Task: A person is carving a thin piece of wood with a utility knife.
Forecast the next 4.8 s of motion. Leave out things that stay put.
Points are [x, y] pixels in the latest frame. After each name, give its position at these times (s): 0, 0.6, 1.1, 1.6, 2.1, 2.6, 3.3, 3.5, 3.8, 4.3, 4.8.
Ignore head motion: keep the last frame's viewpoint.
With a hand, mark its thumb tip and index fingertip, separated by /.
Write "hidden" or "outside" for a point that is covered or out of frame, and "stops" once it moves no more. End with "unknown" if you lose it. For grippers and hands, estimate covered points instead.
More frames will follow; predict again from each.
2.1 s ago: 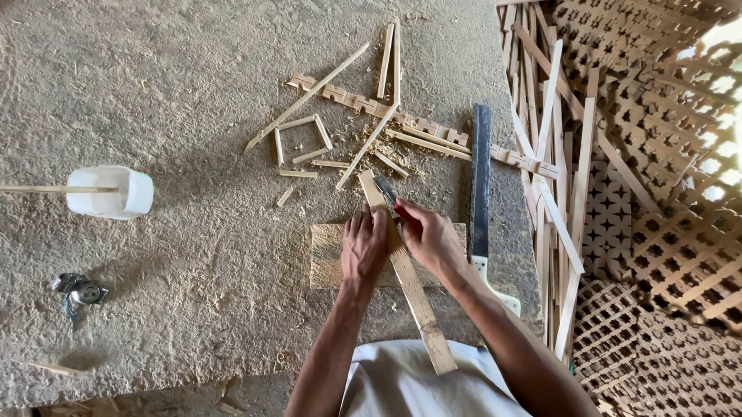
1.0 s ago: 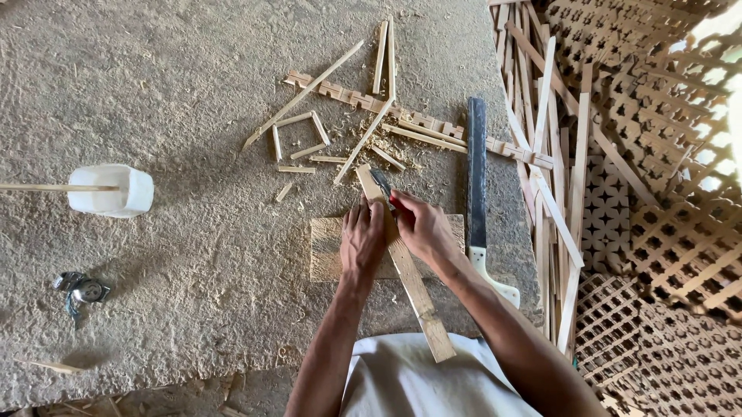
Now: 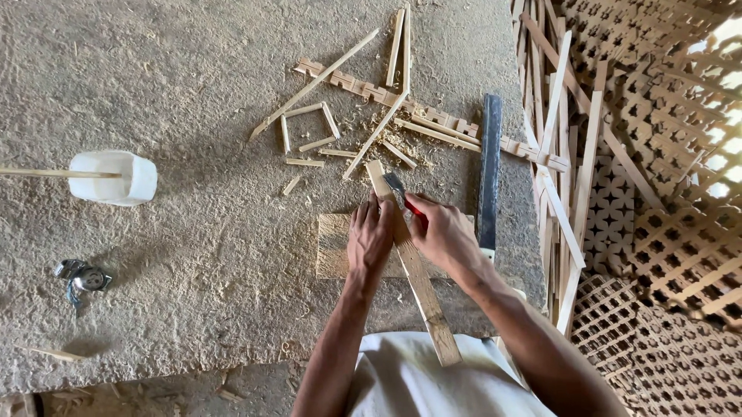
red-handled utility knife: [409, 205] [406, 204] [400, 195] [401, 189] [405, 198] [401, 191] [405, 199] [399, 190] [398, 189] [396, 189] [444, 217]
left hand: [400, 211]/[387, 211] [393, 212]/[385, 210] [388, 212]/[387, 208] [389, 211]/[386, 206] [398, 209]/[384, 207] [389, 211]/[384, 205] [383, 215]/[386, 205] [386, 214]/[388, 208] [387, 215]/[388, 207] [386, 216]/[387, 206] [386, 214]/[383, 193]
right hand: [417, 224]/[404, 200] [415, 223]/[405, 205] [408, 213]/[399, 193] [408, 210]/[394, 187] [416, 220]/[404, 194] [409, 212]/[399, 188] [414, 216]/[398, 196] [410, 215]/[395, 194] [409, 213]/[394, 194] [406, 207]/[391, 183] [448, 245]/[444, 217]

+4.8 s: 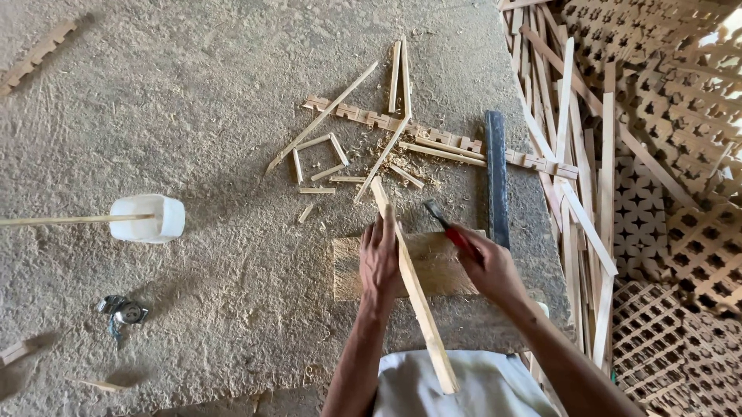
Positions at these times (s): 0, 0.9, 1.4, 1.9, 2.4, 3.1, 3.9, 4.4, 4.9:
long flat wooden strip: [413, 285] [415, 278] [413, 276] [423, 268] [423, 267] [419, 263] [418, 264] [415, 262] [412, 261]
red-handled utility knife: [452, 232] [453, 237] [454, 237] [438, 236] [443, 248] [438, 246] [443, 249] [439, 251] [433, 250]
left hand: [395, 232]/[391, 212] [421, 236]/[400, 213] [419, 230]/[391, 200] [398, 246]/[391, 200] [395, 243]/[390, 203] [393, 246]/[387, 202] [387, 239]/[386, 198] [382, 239]/[386, 197] [380, 239]/[384, 201]
right hand: [458, 258]/[452, 231] [459, 261]/[451, 227] [456, 264]/[451, 230] [445, 260]/[439, 227] [451, 271]/[442, 242] [441, 269]/[436, 239] [453, 275]/[439, 246] [447, 272]/[440, 244] [439, 273]/[434, 243]

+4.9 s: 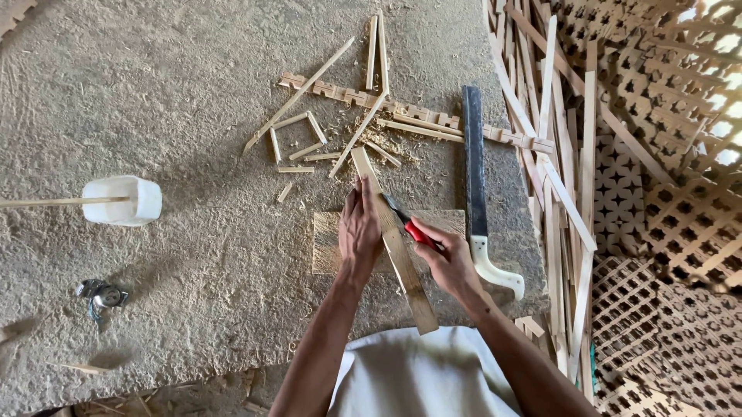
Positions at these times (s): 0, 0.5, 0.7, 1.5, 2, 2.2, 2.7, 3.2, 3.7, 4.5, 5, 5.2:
red-handled utility knife: [410, 226] [400, 206] [406, 214] [412, 225] [411, 224] [410, 223] [397, 189] [432, 214] [437, 222] [428, 222] stops
left hand: [360, 219]/[364, 180] [370, 218]/[363, 179] [369, 215]/[363, 178] [366, 217]/[362, 180] [363, 213]/[361, 180] [363, 212]/[362, 181] [372, 215]/[364, 180] [377, 209]/[367, 178] [376, 209]/[384, 182] [373, 214]/[372, 190] [412, 227]/[375, 187] [386, 213]/[370, 193]
right hand: [416, 248]/[411, 218] [403, 224]/[401, 199] [411, 237]/[405, 210] [417, 245]/[413, 216] [414, 242]/[409, 213] [412, 243]/[409, 215] [399, 205]/[392, 182] [436, 237]/[433, 208] [443, 246]/[435, 216] [431, 248]/[429, 220] [436, 245]/[431, 217] [439, 245]/[432, 218]

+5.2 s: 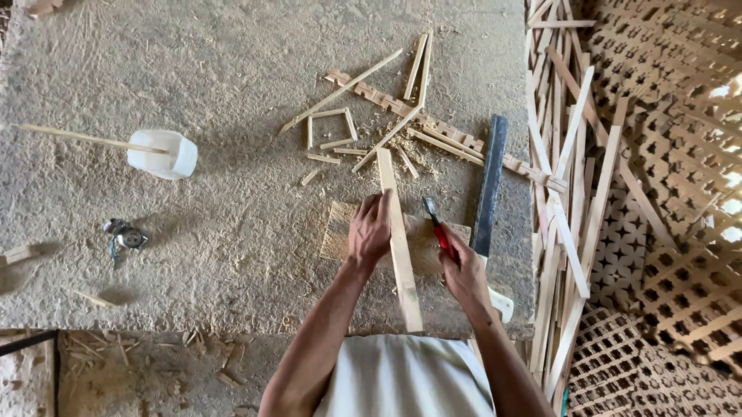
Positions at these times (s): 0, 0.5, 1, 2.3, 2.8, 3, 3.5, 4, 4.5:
red-handled utility knife: [439, 231] [440, 229] [442, 230] [427, 218] [425, 217] [422, 216] [422, 211] [425, 202] [430, 216]
left hand: [400, 216]/[388, 193] [398, 217]/[407, 189] [400, 210]/[411, 193] [405, 216]/[401, 191] [419, 221]/[403, 189] [414, 219]/[403, 188] [396, 220]/[404, 185] [410, 215]/[405, 188] [408, 216]/[402, 188]
right hand: [443, 254]/[442, 227] [441, 250]/[442, 227] [444, 252]/[444, 227] [429, 244]/[432, 217] [427, 236]/[425, 215] [424, 235]/[423, 215] [422, 226]/[423, 206] [427, 219]/[425, 198] [434, 234]/[430, 210]

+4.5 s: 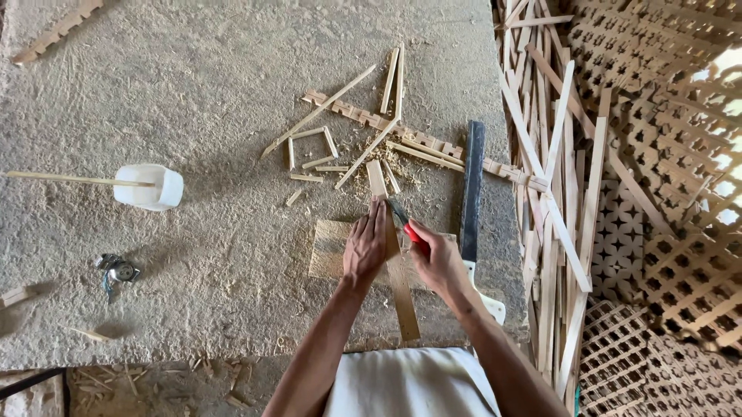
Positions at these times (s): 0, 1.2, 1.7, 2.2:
long flat wooden strip: [392, 250] [395, 254] [370, 251] [319, 236]
red-handled utility knife: [409, 231] [394, 200] [400, 190] [405, 195]
left hand: [391, 230]/[382, 204] [380, 233]/[388, 204] [361, 212]/[369, 189] [341, 211]/[340, 188]
right hand: [415, 248]/[410, 224] [395, 220]/[393, 194] [399, 206]/[406, 181] [404, 215]/[410, 193]

